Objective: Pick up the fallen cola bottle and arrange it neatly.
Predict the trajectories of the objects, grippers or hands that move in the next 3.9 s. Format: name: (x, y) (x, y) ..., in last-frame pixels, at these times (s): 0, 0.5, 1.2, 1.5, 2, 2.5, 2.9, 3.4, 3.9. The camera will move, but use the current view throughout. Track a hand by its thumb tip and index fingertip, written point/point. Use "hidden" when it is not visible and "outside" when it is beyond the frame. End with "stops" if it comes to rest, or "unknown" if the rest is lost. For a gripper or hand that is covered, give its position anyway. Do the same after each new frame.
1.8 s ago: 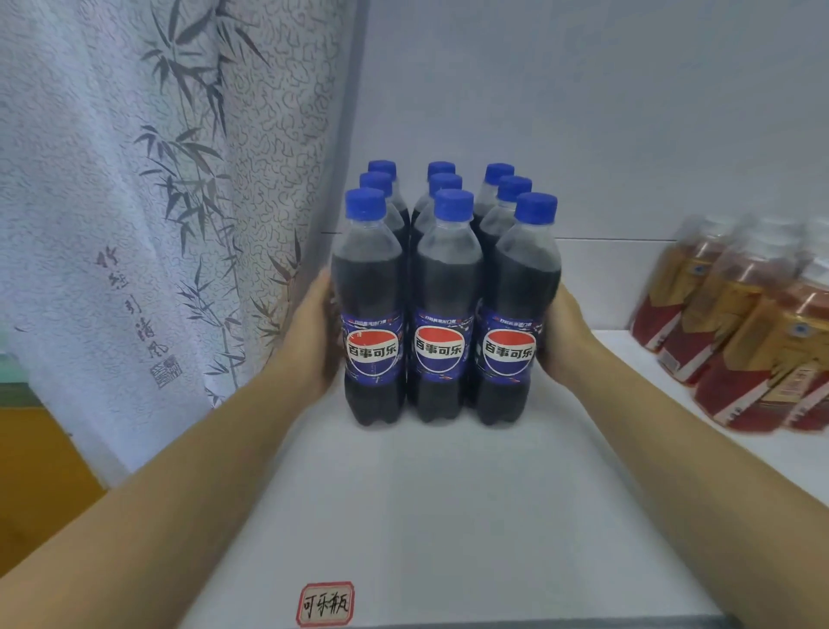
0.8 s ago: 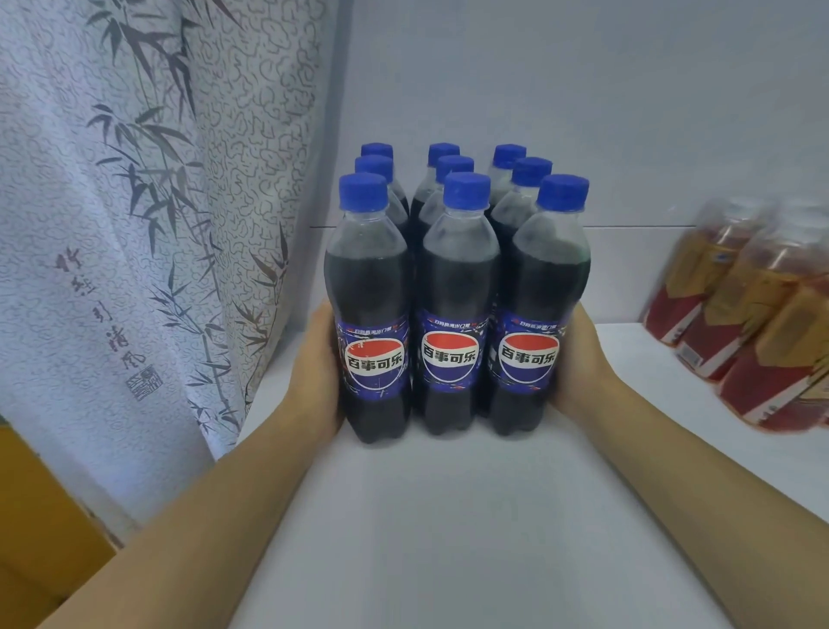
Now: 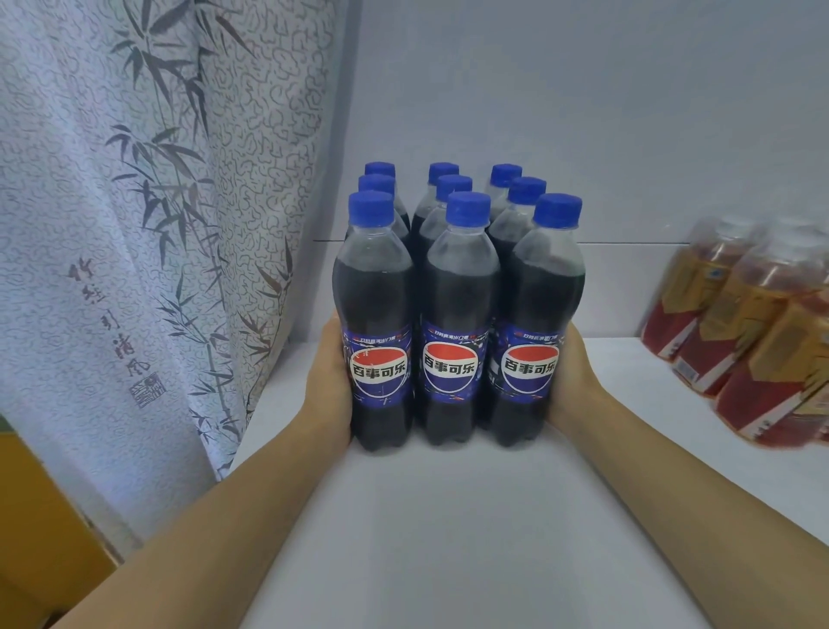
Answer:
left hand: (342, 309)/(384, 324) (327, 318)/(354, 313) (436, 424)/(380, 331) (406, 439)/(373, 349) (418, 437)/(372, 352) (432, 435)/(370, 349) (418, 433)/(361, 348) (412, 429)/(366, 364) (414, 433)/(371, 365)
right hand: (536, 314)/(509, 327) (572, 281)/(531, 291) (493, 431)/(518, 319) (499, 430)/(536, 338) (500, 421)/(525, 341) (465, 430)/(523, 328) (468, 426)/(523, 331) (491, 436)/(531, 334) (494, 434)/(526, 342)

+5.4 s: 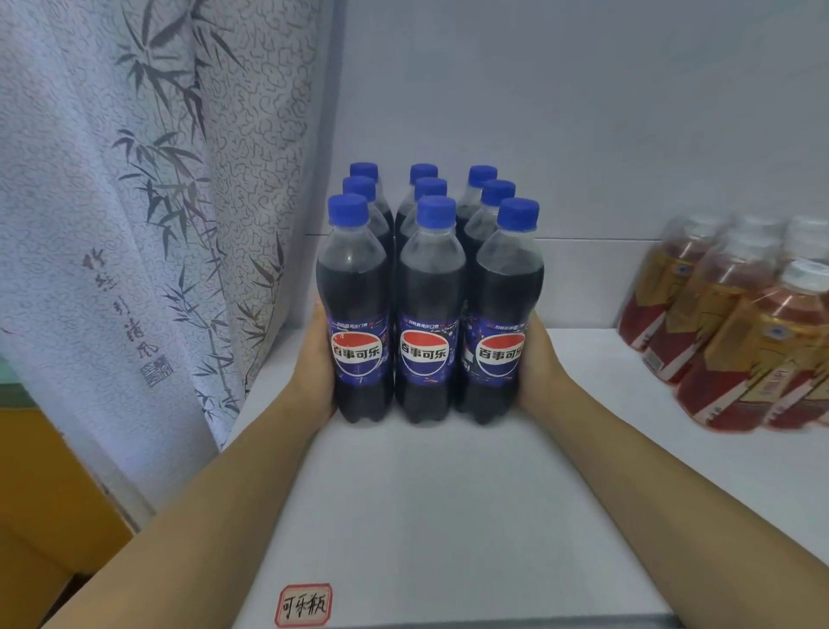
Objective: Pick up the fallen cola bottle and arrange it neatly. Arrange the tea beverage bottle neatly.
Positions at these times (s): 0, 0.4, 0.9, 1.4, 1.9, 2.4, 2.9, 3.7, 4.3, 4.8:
amber tea beverage bottle: (756, 348) (756, 348) (756, 348) (756, 348) (756, 348) (750, 343) (725, 349) (767, 348) (727, 344) (732, 341)
left hand: (331, 293)/(373, 308) (329, 292)/(372, 304) (416, 435)/(367, 327) (408, 423)/(330, 330) (610, 449)/(586, 422) (811, 425)/(726, 329) (772, 406)/(719, 342) (818, 416)/(732, 286) (762, 430)/(721, 327) (764, 424)/(720, 319)
right hand: (505, 292)/(464, 316) (515, 289)/(472, 312) (439, 419)/(490, 324) (445, 410)/(509, 316) (664, 436)/(653, 400) outside outside outside outside outside

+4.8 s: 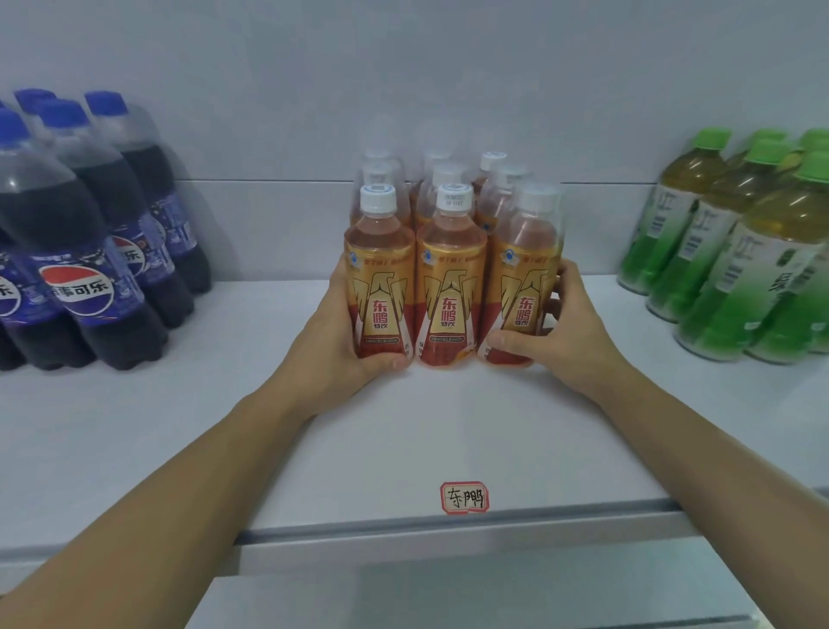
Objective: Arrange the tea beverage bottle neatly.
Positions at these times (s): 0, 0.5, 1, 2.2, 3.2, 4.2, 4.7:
left hand: (406, 362)/(370, 256) (340, 250)/(347, 245) (346, 229)/(405, 246) (336, 225)/(402, 237) (416, 351)/(364, 262) (425, 354)/(371, 271) (388, 303)/(320, 231)
right hand: (485, 341)/(527, 266) (574, 249)/(559, 247) (513, 220)/(471, 249) (531, 222)/(480, 237) (479, 328)/(513, 263) (465, 346)/(526, 258) (492, 347)/(540, 267)

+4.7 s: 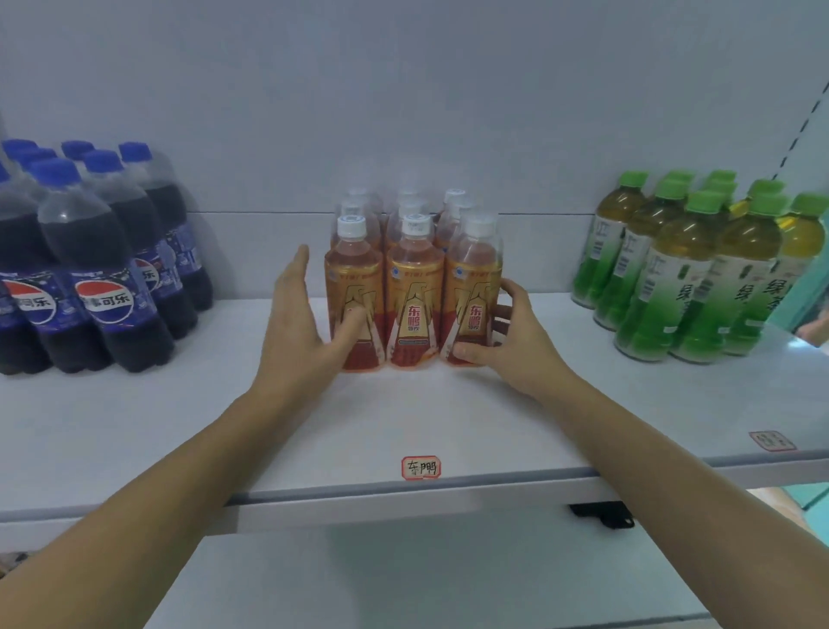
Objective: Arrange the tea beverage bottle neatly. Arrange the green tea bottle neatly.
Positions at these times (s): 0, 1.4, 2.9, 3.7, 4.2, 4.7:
amber tea beverage bottle: (473, 293) (511, 284) stops
green tea bottle: (670, 279) (678, 277) (690, 271) (674, 273) stops
green tea bottle: (775, 276) (774, 275) (807, 268) (795, 270) stops
left hand: (362, 310)/(308, 252) (619, 265)/(682, 278) (719, 336)/(639, 267) (686, 346)/(639, 291) (693, 347)/(631, 307) (684, 347)/(626, 309)
right hand: (453, 349)/(495, 282) (732, 251)/(730, 268) (724, 319)/(743, 264) (723, 345)/(737, 290) (727, 339)/(739, 285) (729, 339)/(738, 285)

